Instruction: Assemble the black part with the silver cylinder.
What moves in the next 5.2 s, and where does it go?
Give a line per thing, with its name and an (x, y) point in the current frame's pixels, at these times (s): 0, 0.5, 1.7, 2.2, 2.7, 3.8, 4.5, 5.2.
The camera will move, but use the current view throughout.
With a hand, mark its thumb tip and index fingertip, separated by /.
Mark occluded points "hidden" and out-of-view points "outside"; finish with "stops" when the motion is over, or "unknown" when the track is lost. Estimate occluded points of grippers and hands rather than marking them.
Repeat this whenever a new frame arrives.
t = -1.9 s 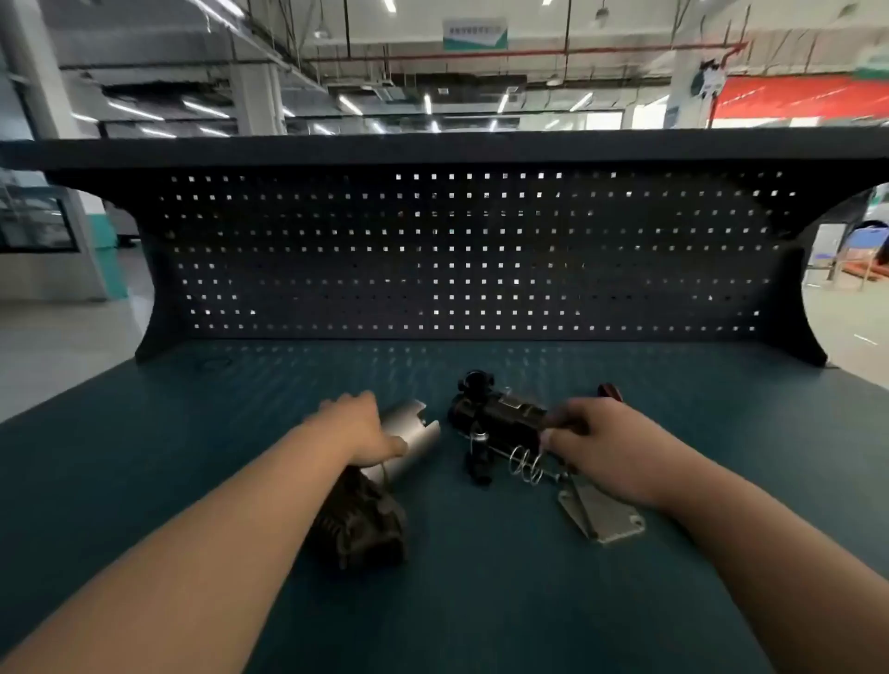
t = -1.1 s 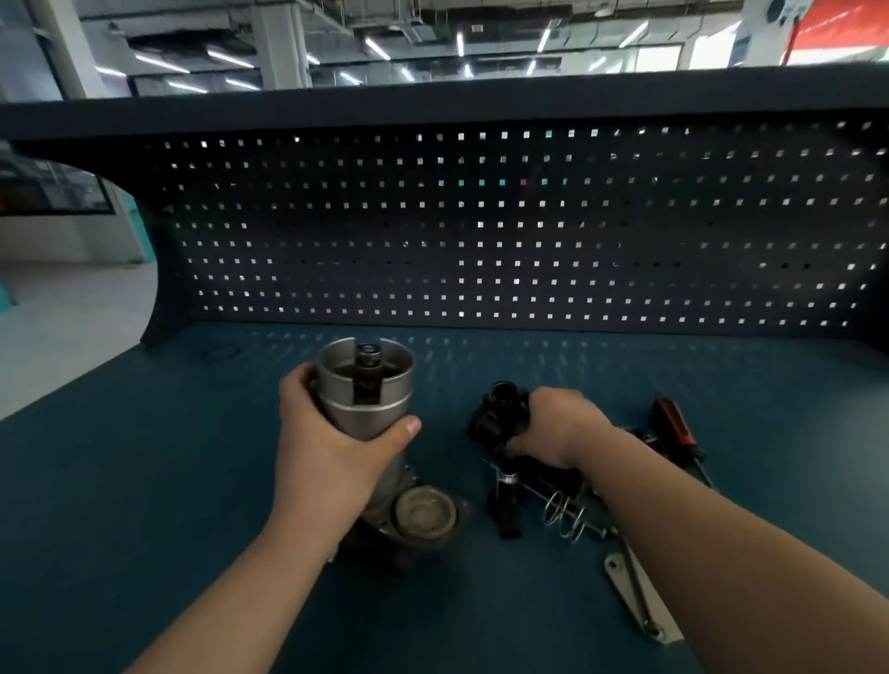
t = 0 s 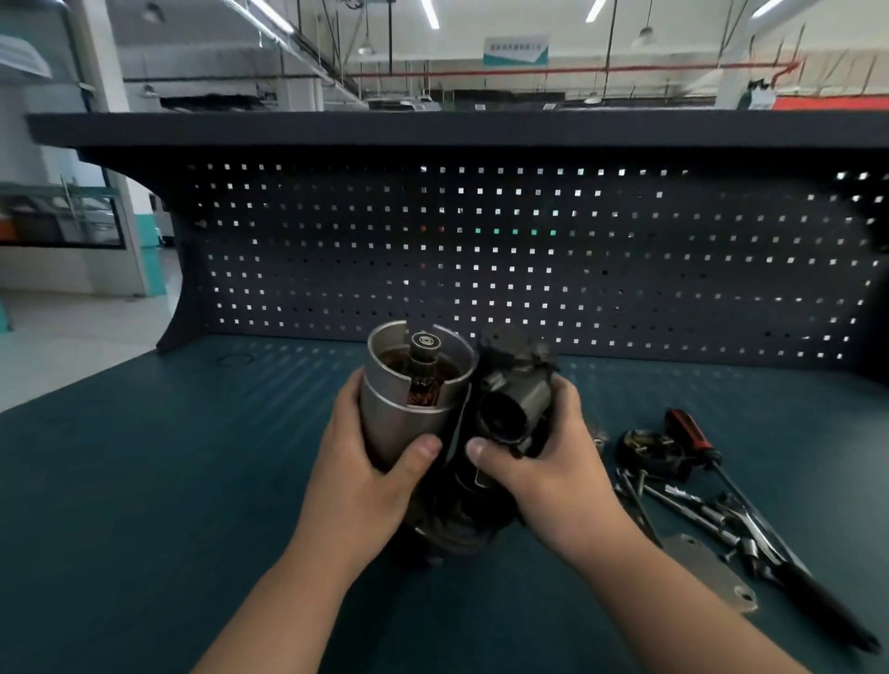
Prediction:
silver cylinder with cast metal base: (414, 417) (411, 432) (405, 429) (393, 422) (394, 428) (378, 461) (379, 445) (378, 452)
black plastic cylindrical housing: (500, 424) (496, 445) (487, 457) (471, 452) (578, 476) (553, 531) (553, 531) (559, 489)
metal coil spring: (593, 501) (593, 501) (593, 501) (593, 501) hidden (652, 407) (420, 529) (423, 533)
left hand: (436, 445)/(382, 360) (452, 507)/(374, 361) (427, 500)/(389, 393) (413, 470)/(408, 407) (401, 438)/(391, 410) (357, 462)/(369, 421) (378, 461)/(374, 429) (375, 460)/(366, 428)
right hand: (463, 445)/(508, 387) (469, 485)/(487, 415) (465, 527)/(469, 436) (439, 535)/(453, 455) (558, 513)/(562, 454) (676, 394)/(661, 331) (379, 576)/(421, 503) (525, 521)/(548, 489)

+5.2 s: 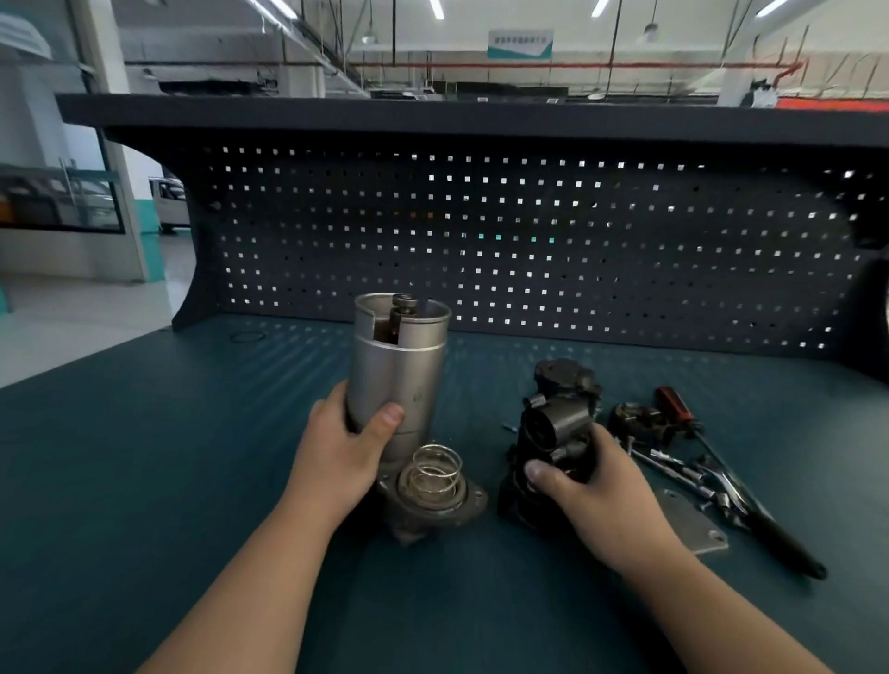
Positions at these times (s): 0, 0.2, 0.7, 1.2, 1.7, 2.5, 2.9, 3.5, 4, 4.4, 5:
silver cylinder with cast metal base: (397, 403) (399, 403) (390, 391) (385, 396) (380, 380) (413, 370) (447, 349) (451, 320) (458, 312) (450, 364) (457, 384)
black plastic cylindrical housing: (556, 442) (580, 380) (459, 384) (447, 410) (441, 412) (441, 482) (445, 438) (467, 398) (469, 395) (388, 384) (392, 373)
left hand: (396, 407)/(385, 383) (385, 401)/(382, 381) (360, 386)/(380, 403) (353, 392)/(386, 394) (360, 374)/(396, 392) (361, 448)/(351, 414) (361, 386)/(394, 397) (357, 341)/(399, 362) (479, 464)/(449, 361) (433, 439)/(394, 375) (415, 413)/(394, 372)
right hand: (525, 466)/(546, 440) (559, 381)/(571, 373) (412, 398)/(460, 366) (390, 455)/(453, 390) (514, 337)/(480, 338) (422, 333)/(443, 320) (446, 324)/(476, 314) (457, 303)/(483, 309) (449, 315)/(484, 313) (436, 325)/(459, 313) (445, 323)/(475, 305)

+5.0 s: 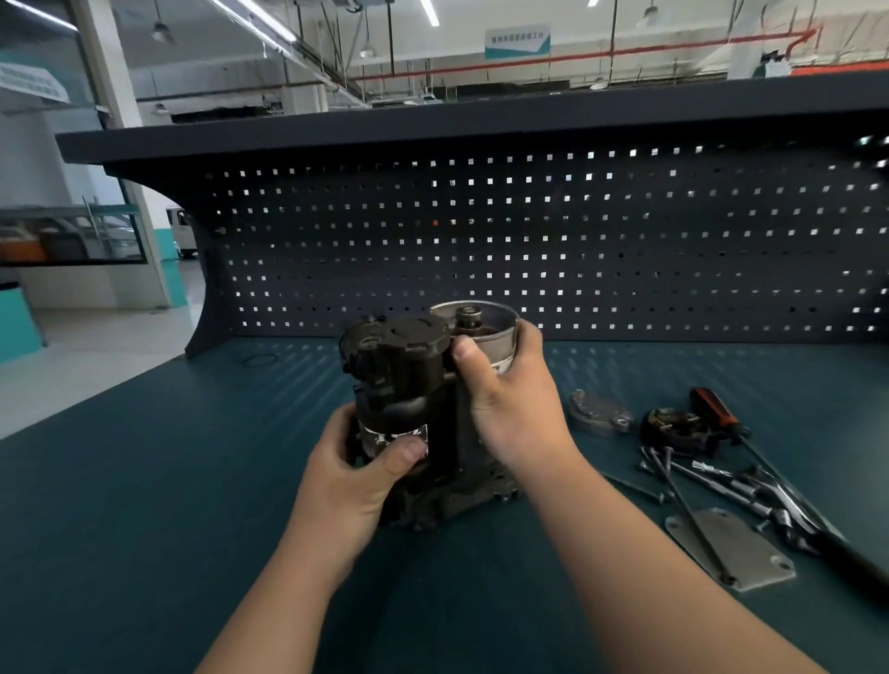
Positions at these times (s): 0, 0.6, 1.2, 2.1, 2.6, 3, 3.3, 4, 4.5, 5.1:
silver cylinder with cast metal base: (469, 410) (493, 422) (546, 403) (546, 403) (546, 403) (573, 388) (610, 401) (502, 416) (502, 416) (569, 404)
black plastic cylindrical housing: (399, 400) (412, 422) (466, 424) (481, 395) (479, 390) (501, 405) (512, 404) (571, 457) (561, 469) (480, 413)
long metal bolt: hidden hidden hidden hidden (636, 428) (526, 489) (541, 482) hidden hidden hidden
left hand: (424, 447)/(401, 399) (465, 491)/(449, 438) (525, 496)/(497, 423) (528, 451)/(502, 387) (513, 437)/(492, 381) (512, 458)/(512, 402) (533, 455)/(519, 401) (551, 520)/(506, 422) (552, 529)/(513, 424) (519, 490)/(478, 420)
right hand: (453, 342)/(485, 318) (464, 351)/(499, 319) (572, 418)/(583, 397) (681, 438)/(660, 432) (632, 422)/(609, 410) (517, 470)/(533, 471) (535, 461)/(545, 448) (673, 450)/(659, 448) (586, 525)/(611, 406) (550, 431)/(597, 301)

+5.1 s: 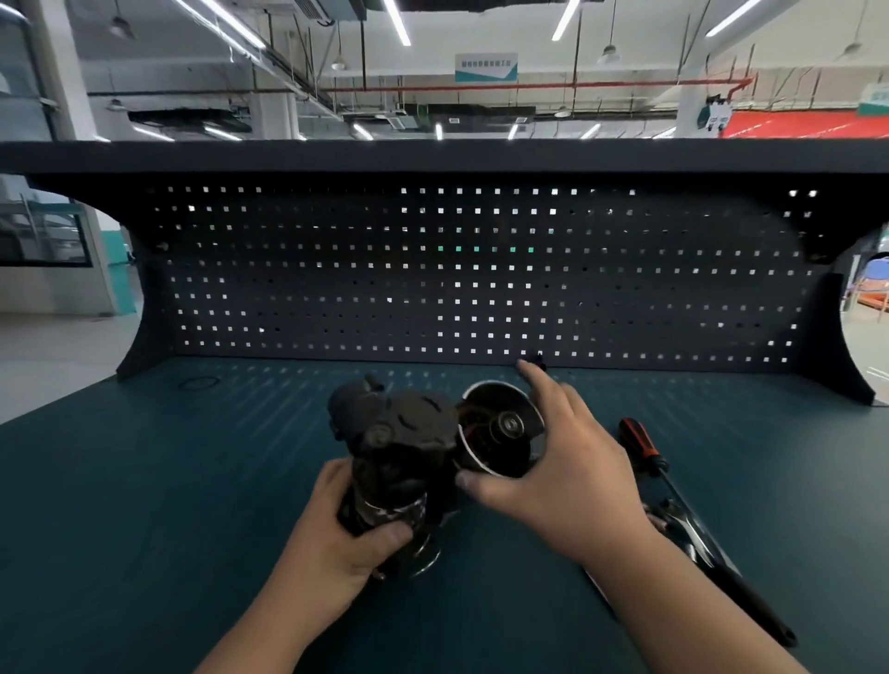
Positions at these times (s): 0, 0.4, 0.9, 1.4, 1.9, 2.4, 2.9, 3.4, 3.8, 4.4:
silver cylinder with cast metal base: (486, 452) (445, 406) (443, 407) (437, 409) stops
black plastic cylindrical housing: (393, 466) (371, 364) (382, 342) (382, 356) (370, 375) (303, 363) (334, 402) (288, 476) (322, 451) (322, 451)
metal coil spring: (424, 559) (414, 524) (404, 521) (396, 504) (394, 493) outside outside outside outside (387, 464)
left hand: (425, 546)/(401, 466) (386, 444)/(399, 428) (388, 425)/(391, 423) (392, 424)/(389, 404) (377, 419)/(374, 410) (321, 388)/(330, 389) (363, 435)/(339, 420) (307, 546)/(234, 541) outside/(506, 620) (409, 475)/(395, 410)
right hand: (456, 486)/(512, 353) (412, 381)/(464, 313) (412, 405)/(443, 356) (410, 400)/(445, 359) (411, 393)/(451, 366) (415, 393)/(452, 364) (414, 392)/(455, 370) (411, 387)/(456, 367) (412, 390)/(456, 368) (414, 395)/(456, 371)

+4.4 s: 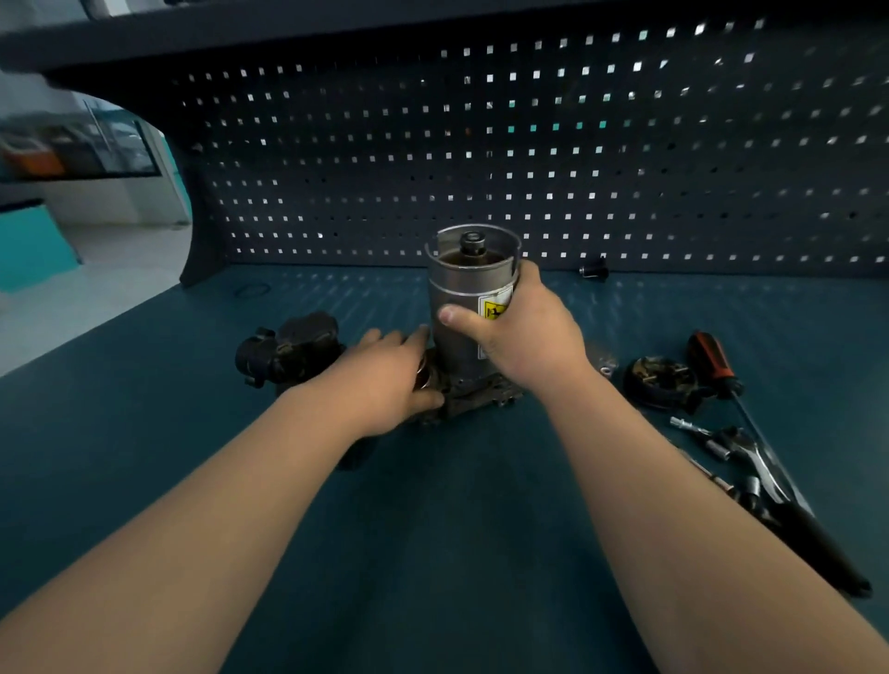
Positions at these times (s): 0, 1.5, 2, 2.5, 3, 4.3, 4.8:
silver cylinder with cast metal base: (469, 322) (469, 320) (473, 315) (479, 315) (463, 313) (461, 287) (461, 287)
black plastic cylindrical housing: (299, 354) (345, 283) (399, 297) (399, 314) (376, 323) (392, 295) (394, 296)
left hand: (441, 389)/(428, 322) (374, 292)/(362, 283) (417, 334)/(413, 297) (442, 376)/(436, 320) (435, 381)/(434, 332) (422, 331)/(432, 303) (417, 329)/(428, 306)
right hand: (441, 309)/(493, 280) (442, 305)/(492, 275) (441, 308)/(493, 278) (455, 301)/(486, 275) (465, 286)/(484, 263) (447, 340)/(444, 343) (423, 342)/(434, 335)

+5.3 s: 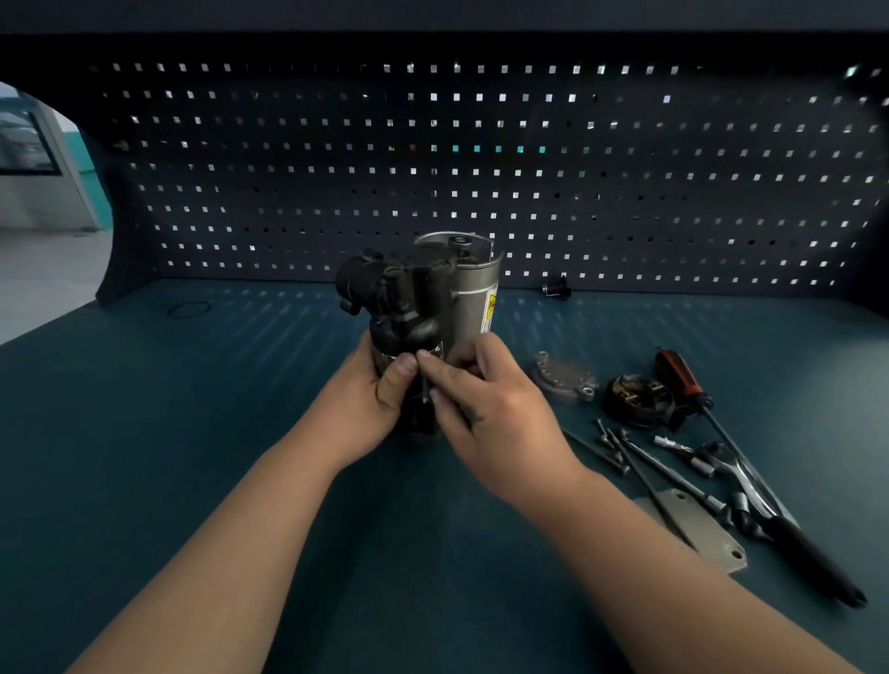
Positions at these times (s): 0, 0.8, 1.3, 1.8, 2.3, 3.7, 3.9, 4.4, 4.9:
silver cylinder with cast metal base: (468, 317) (457, 324) (469, 317) (494, 331) (494, 335) (506, 334) stops
black plastic cylindrical housing: (406, 327) (386, 330) (401, 302) (423, 315) (421, 334) (433, 334) (427, 328) stops
long metal bolt: (424, 389) (391, 389) (377, 346) (398, 361) (414, 394) stops
left hand: (410, 351)/(416, 326) (391, 348)/(404, 331) (382, 315)/(400, 302) (422, 339)/(390, 340) (412, 386)/(411, 381) (425, 374)/(411, 378) (422, 368)/(413, 375) (407, 374)/(406, 375) (417, 373)/(414, 375)
right hand: (434, 385)/(420, 348) (433, 326)/(448, 294) (441, 297)/(476, 275) (469, 295)/(497, 286) (464, 318)/(499, 292) (477, 319)/(514, 285) (476, 319)/(513, 285) (476, 320)/(514, 284) (475, 319)/(513, 294)

